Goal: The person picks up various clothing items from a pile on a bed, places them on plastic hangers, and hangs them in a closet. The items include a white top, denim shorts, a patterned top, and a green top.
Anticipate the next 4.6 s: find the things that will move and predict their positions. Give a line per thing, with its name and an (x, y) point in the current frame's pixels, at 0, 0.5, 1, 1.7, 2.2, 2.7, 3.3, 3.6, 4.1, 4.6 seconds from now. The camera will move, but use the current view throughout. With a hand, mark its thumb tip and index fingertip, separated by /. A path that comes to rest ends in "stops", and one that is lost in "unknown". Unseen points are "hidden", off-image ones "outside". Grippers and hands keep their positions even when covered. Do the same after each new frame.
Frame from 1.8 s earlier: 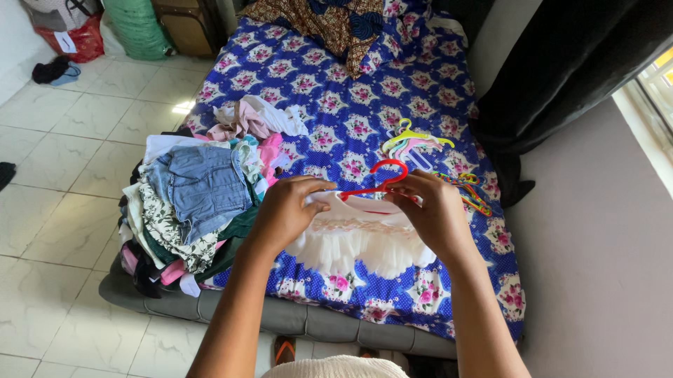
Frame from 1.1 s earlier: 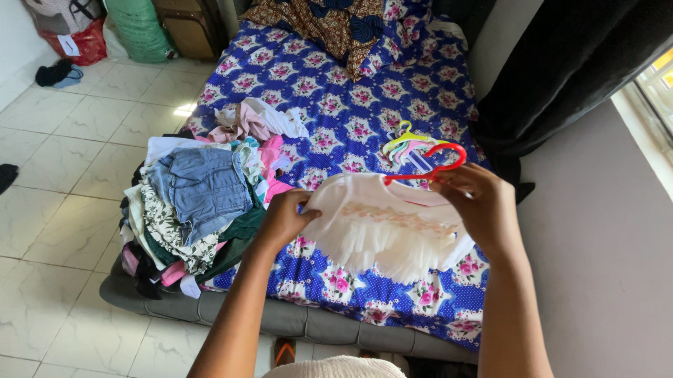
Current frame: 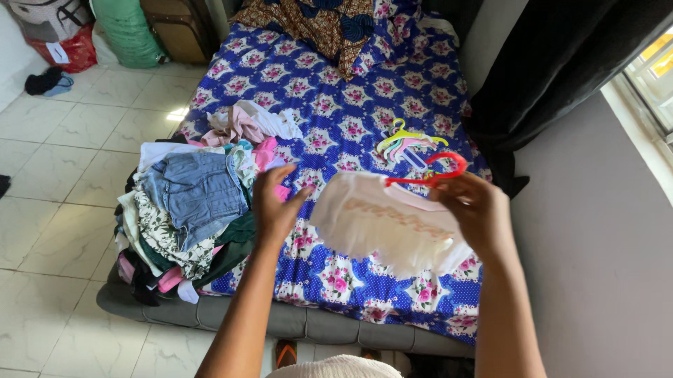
white long-sleeved ruffled top: (387, 223) (359, 236) (332, 216) (288, 223) (246, 225) (245, 231) (288, 279) (252, 332) outside outside
red plastic hanger: (433, 177) (358, 182) (306, 160) (249, 168) (209, 190) (231, 197) (249, 253) (210, 310) outside outside
left hand: (309, 190)/(291, 168) (352, 190)/(354, 183) (307, 170)/(307, 164) (252, 179)/(253, 183) (206, 197)/(209, 192) (226, 205)/(227, 201) (253, 275)/(223, 263) (191, 357)/(178, 345) outside outside
right hand: (437, 194)/(437, 184) (457, 187)/(458, 169) (435, 235)/(446, 221) (427, 200)/(419, 205) (295, 217)/(313, 194) (275, 201)/(268, 178) (281, 244)/(273, 237) (240, 294)/(235, 285) outside outside

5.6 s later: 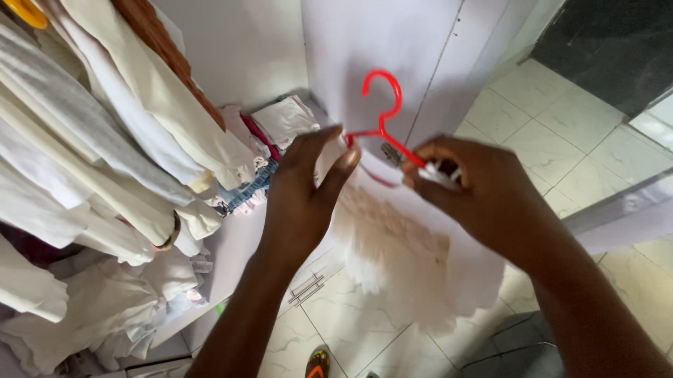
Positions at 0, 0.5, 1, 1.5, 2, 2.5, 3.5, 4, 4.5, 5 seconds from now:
white long-sleeved ruffled top: (410, 247) (288, 56) (204, 48) (181, 70) (218, 87) (218, 87) hidden hidden hidden hidden
left hand: (351, 155)/(339, 128) (204, 4)/outside (210, 63)/(89, 13) (192, 110)/(125, 77) (277, 204)/(238, 179) (345, 240)/(333, 214) outside outside outside outside

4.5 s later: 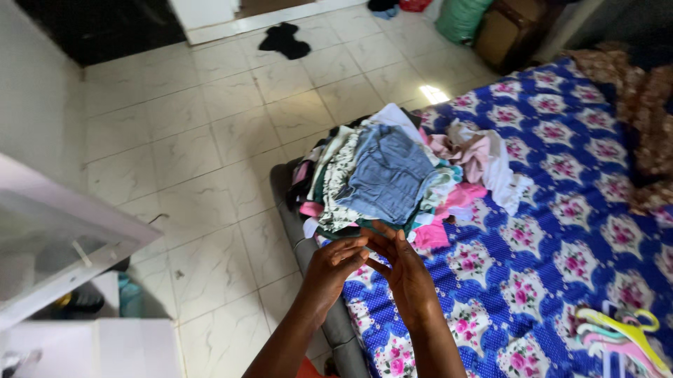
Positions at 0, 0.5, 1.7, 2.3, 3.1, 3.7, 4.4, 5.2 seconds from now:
denim skirt with elastic waistband: (387, 176) (387, 176) (379, 182) (489, 244) (504, 271) (467, 284) (471, 290) (508, 336)
small denim top with yellow tag: hidden hidden (379, 144) (427, 199) (441, 217) stops
left hand: (364, 253)/(364, 240) (357, 207)/(363, 205) (351, 162)/(348, 165) (449, 210)/(455, 212) (481, 251)/(485, 254) (466, 249)/(476, 244) (469, 248)/(481, 260) (521, 272)/(527, 291)
right hand: (404, 234)/(374, 225) (384, 192)/(367, 190) (418, 201)/(420, 201) (503, 269)/(512, 256) (537, 301)/(560, 289) (500, 299)/(489, 287) (510, 329)/(505, 318) (523, 311)/(509, 294)

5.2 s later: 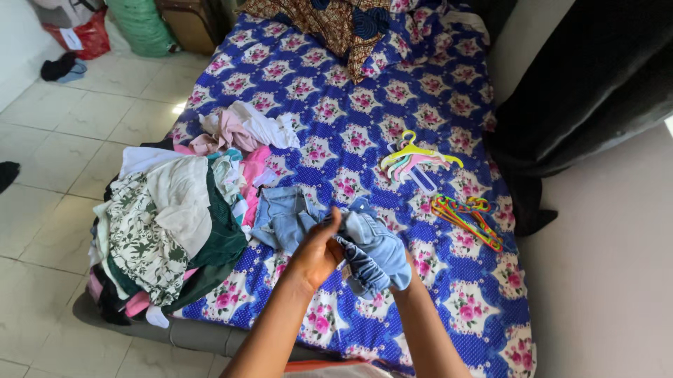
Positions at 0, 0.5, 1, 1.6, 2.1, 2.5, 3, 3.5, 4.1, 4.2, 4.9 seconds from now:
denim skirt with elastic waistband: (370, 252) (353, 217) (345, 229) (370, 232) (376, 252) (373, 250) (371, 229) (358, 242) (347, 243) (343, 241) (401, 248)
left hand: (334, 210)/(351, 214) (318, 231)/(324, 219) (310, 193)/(333, 198) (315, 243)/(321, 238) (345, 231)/(353, 229) (338, 227)/(343, 205) (338, 219)/(338, 209) (336, 227)/(338, 194) (318, 200)/(333, 190) (319, 202)/(331, 192) (367, 227)/(371, 214)
right hand: (369, 224)/(355, 220) (388, 216)/(374, 196) (402, 222)/(399, 211) (422, 222)/(408, 207) (409, 236)/(388, 220) (404, 253)/(411, 231) (408, 246)/(411, 222) (401, 233)/(407, 223) (426, 229)/(422, 218) (423, 233)/(419, 223) (455, 266)/(456, 254)

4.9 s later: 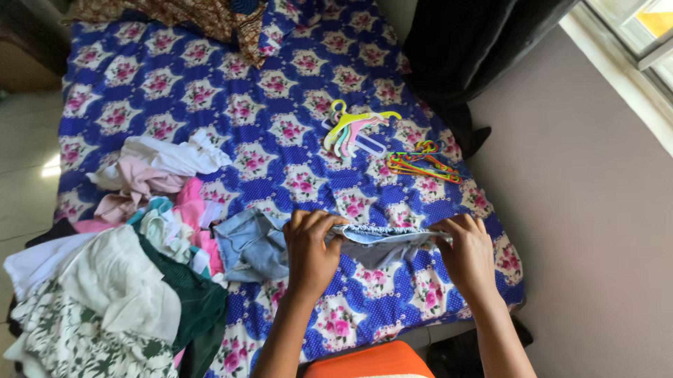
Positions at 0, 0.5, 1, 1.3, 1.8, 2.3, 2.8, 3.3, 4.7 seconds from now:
denim skirt with elastic waistband: (384, 243) (444, 204) (418, 182) (408, 193) (395, 215) (418, 204) outside hidden outside
blue plastic hanger: hidden hidden hidden (408, 170) (408, 174) (420, 175) (457, 248) (485, 261) (399, 362)
left hand: (344, 238)/(344, 223) (378, 230)/(376, 218) (389, 244)/(387, 234) (377, 255)/(376, 244) (360, 274)/(358, 264) (359, 252)/(356, 235) (347, 291)/(346, 264) (339, 372)/(344, 343) (315, 375)/(320, 348)
right hand: (437, 237)/(434, 225) (449, 242)/(443, 227) (427, 186)/(429, 169) (431, 172)/(433, 160) (422, 178)/(428, 175) (438, 184)/(437, 178) (469, 253)/(468, 240) (493, 306)/(496, 285) (413, 376)/(397, 351)

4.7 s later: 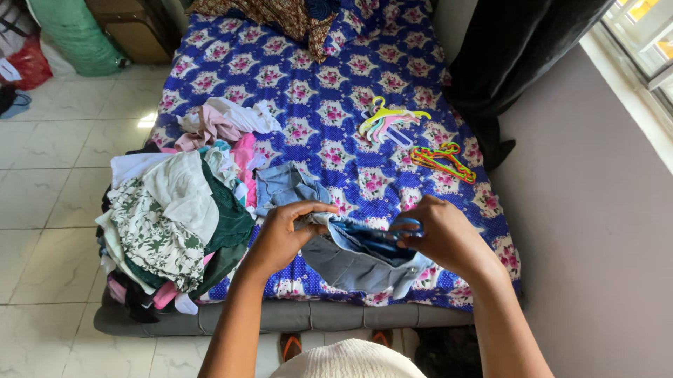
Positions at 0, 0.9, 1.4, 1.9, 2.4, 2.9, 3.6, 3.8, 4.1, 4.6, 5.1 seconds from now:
denim skirt with elastic waistband: (363, 255) (398, 135) (392, 154) (418, 168) stops
small denim top with yellow tag: (287, 188) (287, 188) (300, 178) (320, 197) (324, 210) (370, 179) (370, 228) (373, 212) (379, 212) (363, 221) (382, 219)
blue plastic hanger: (391, 231) (408, 182) (372, 223) hidden hidden hidden hidden hidden hidden hidden hidden
left hand: (327, 230)/(334, 209) (324, 208)/(324, 204) (313, 222)/(312, 217) (304, 181)/(307, 170) (307, 189)/(311, 170) (356, 228)/(349, 205) (368, 201)/(368, 205) (333, 196)/(342, 192) (363, 223)/(361, 219) (325, 190)/(347, 188) (360, 188)/(365, 186)
right hand: (400, 244)/(391, 224) (414, 182)/(412, 178) (377, 250)/(374, 230) (342, 212)/(345, 190) (359, 169)/(349, 163) (421, 125)/(411, 110) (397, 197)/(387, 198) (424, 197)/(407, 197) (436, 196)/(421, 193) (399, 229)/(403, 203) (416, 213)/(402, 203)

